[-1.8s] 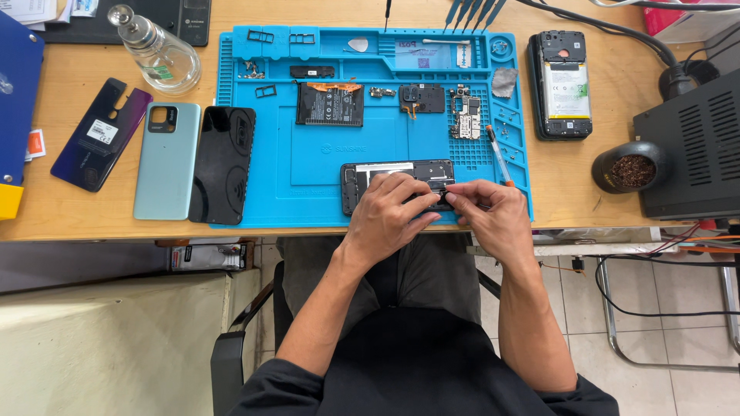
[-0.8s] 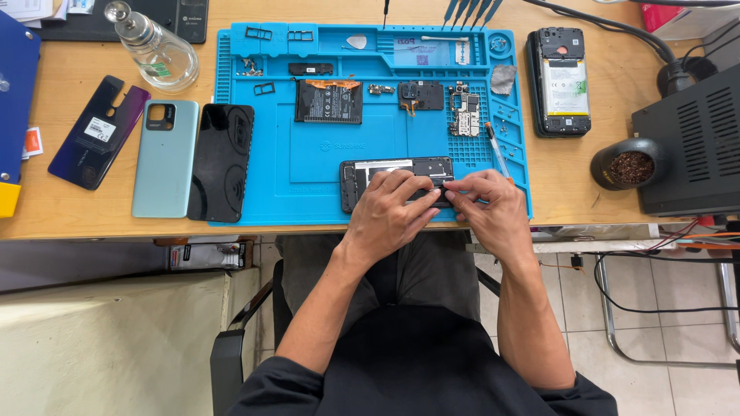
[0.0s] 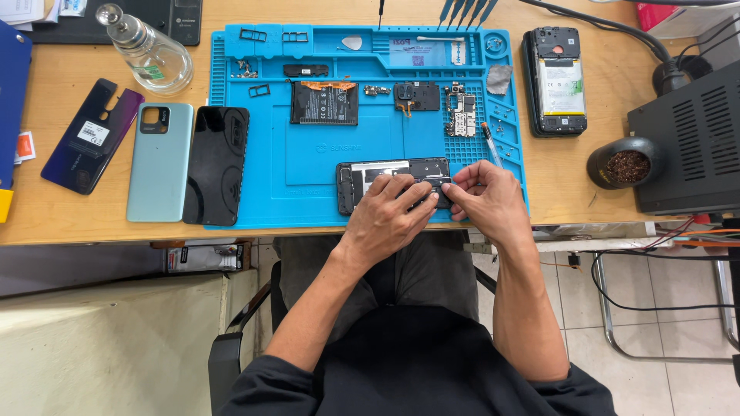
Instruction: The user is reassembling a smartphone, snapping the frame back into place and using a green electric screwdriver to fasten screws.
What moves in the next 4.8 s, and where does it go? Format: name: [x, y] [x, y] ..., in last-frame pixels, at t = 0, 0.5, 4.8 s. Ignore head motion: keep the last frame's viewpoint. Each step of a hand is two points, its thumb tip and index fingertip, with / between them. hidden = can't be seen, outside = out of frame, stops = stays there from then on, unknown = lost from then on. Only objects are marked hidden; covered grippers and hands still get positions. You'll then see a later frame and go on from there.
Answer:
left hand: [433, 212]/[432, 206] [436, 212]/[433, 206] [456, 230]/[443, 207]
right hand: [447, 195]/[456, 190] [446, 197]/[454, 194] [597, 348]/[537, 301]

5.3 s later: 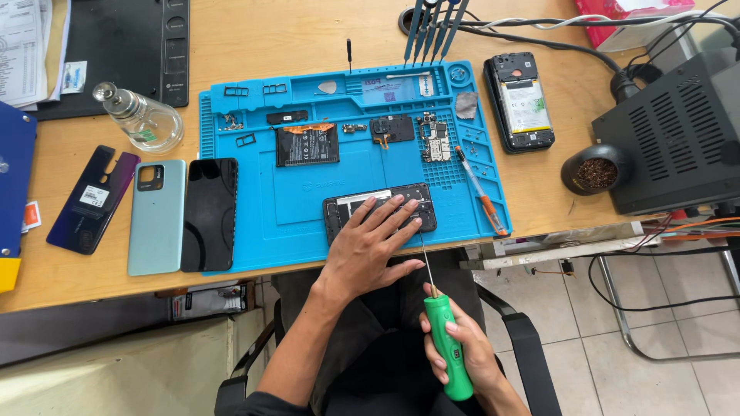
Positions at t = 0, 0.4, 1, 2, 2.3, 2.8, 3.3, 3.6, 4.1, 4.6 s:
green electric screwdriver: [445, 339] [442, 326] [449, 326] [461, 331] [460, 333] [459, 332] stops
left hand: [425, 270]/[423, 226] [433, 314]/[422, 225] [439, 315]/[422, 226] [446, 315]/[422, 226] stops
right hand: [446, 328]/[426, 292] [437, 323]/[431, 285] [444, 321]/[439, 283] [458, 317]/[437, 288] [456, 319]/[436, 290] [458, 319]/[436, 290] [458, 319]/[437, 289] stops

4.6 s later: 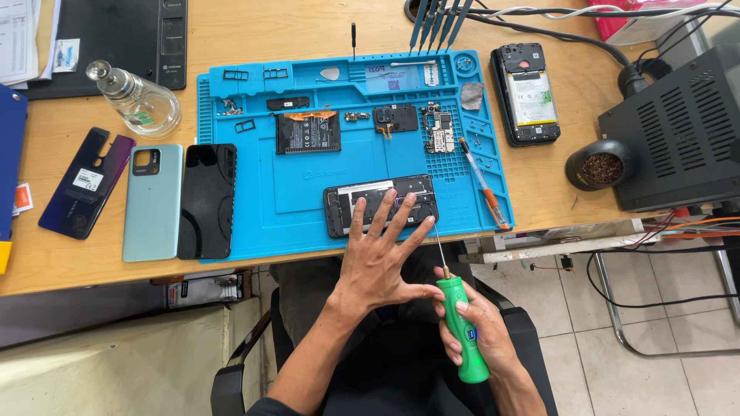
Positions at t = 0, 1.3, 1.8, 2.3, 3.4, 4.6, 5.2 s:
green electric screwdriver: [460, 320] [427, 322] [426, 319] [429, 320] [430, 322] [435, 322] [438, 322]
left hand: [446, 308]/[436, 223] [419, 306]/[403, 238] [419, 304]/[403, 238] [421, 304]/[405, 237] [425, 306]/[408, 236] [430, 307]/[414, 234] [434, 304]/[418, 234]
right hand: [456, 308]/[437, 277] [423, 316]/[410, 279] [422, 315]/[410, 278] [425, 315]/[412, 278] [428, 316]/[415, 279] [432, 315]/[419, 280] [435, 316]/[423, 281]

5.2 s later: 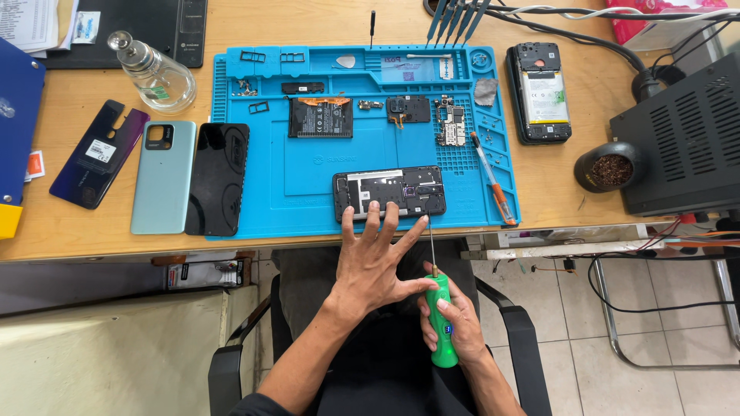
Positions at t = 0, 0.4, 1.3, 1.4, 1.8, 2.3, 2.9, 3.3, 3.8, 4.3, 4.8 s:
black opened phone frame: [388, 194] [388, 194] [388, 194] [388, 194] [388, 194] [388, 194] [388, 194] [389, 202] [372, 195] stops
green electric screwdriver: [441, 313] [442, 314] [453, 314] [453, 314] [453, 314] [454, 313] [468, 311] [496, 285] [519, 235] [513, 231] [504, 228]
left hand: [439, 293]/[426, 223] [442, 294]/[429, 222] [451, 287]/[435, 218] [451, 288]/[435, 217] [454, 287]/[438, 217] [454, 286]/[438, 217] [428, 249]/[409, 190] [402, 240]/[411, 198] [427, 263]/[426, 223] [453, 259]/[431, 216] [453, 259]/[430, 215]
right hand: [438, 306]/[427, 272] [441, 306]/[430, 271] [451, 302]/[436, 269] [451, 301]/[435, 269] [451, 301]/[438, 269] [451, 299]/[438, 268] [465, 298]/[452, 261] [487, 310]/[487, 255] [520, 265]/[501, 211] [513, 258]/[497, 205] [504, 252]/[488, 202]

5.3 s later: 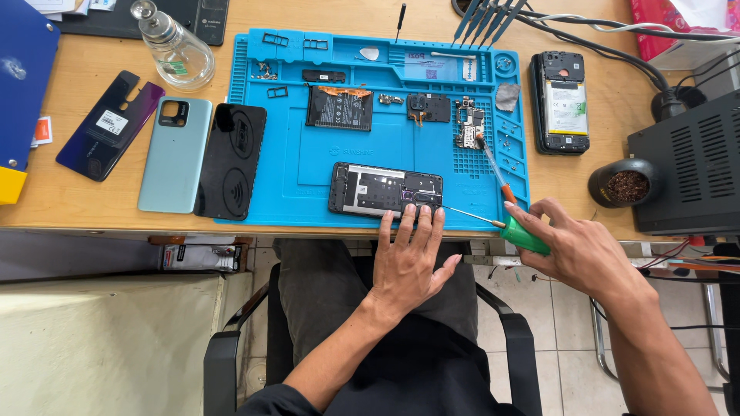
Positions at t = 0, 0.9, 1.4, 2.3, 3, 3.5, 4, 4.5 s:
green electric screwdriver: [524, 236] [510, 233] [509, 233] [506, 232] [507, 232] [507, 232] [507, 271] [522, 293]
left hand: [461, 263]/[443, 217] [459, 265]/[443, 218] [458, 265]/[443, 218] [459, 265]/[443, 218] [458, 266]/[443, 219] [456, 268]/[442, 222] [425, 247]/[430, 240] [440, 107]/[442, 82]
right hand: [525, 262]/[510, 210] [509, 258]/[496, 206] [506, 258]/[493, 207] [502, 258]/[490, 206] [505, 258]/[490, 208] [504, 258]/[490, 208] [504, 294]/[487, 243] [517, 295]/[510, 250]

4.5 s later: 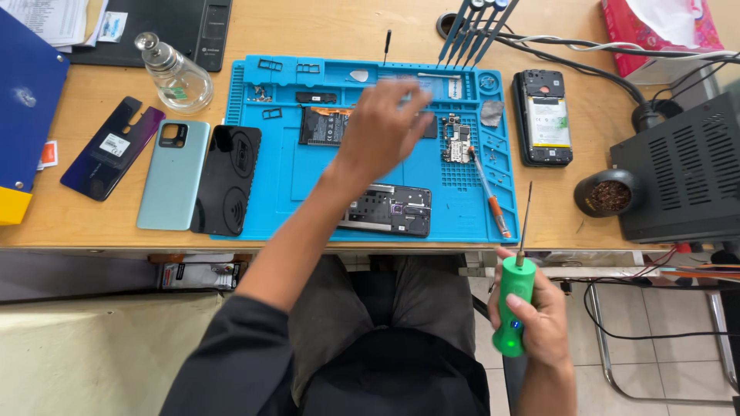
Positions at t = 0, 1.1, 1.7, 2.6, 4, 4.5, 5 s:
green electric screwdriver: [513, 300] [491, 323] [429, 328] [432, 324] [417, 306] [422, 311] [422, 299]
thin metal tweezers: hidden [409, 277] [410, 291] [377, 271] [363, 236] [370, 227] [373, 228]
left hand: [427, 123]/[428, 100] [438, 267]/[440, 256] [396, 309]/[407, 298] [369, 288]/[377, 272] [363, 246]/[369, 249] [366, 238]/[372, 241] [369, 237]/[375, 236]
right hand: [508, 302]/[500, 259] [506, 328]/[479, 283] [420, 337]/[411, 288] [419, 334]/[411, 294] [401, 319]/[397, 290] [406, 317]/[399, 293] [410, 314]/[421, 274]

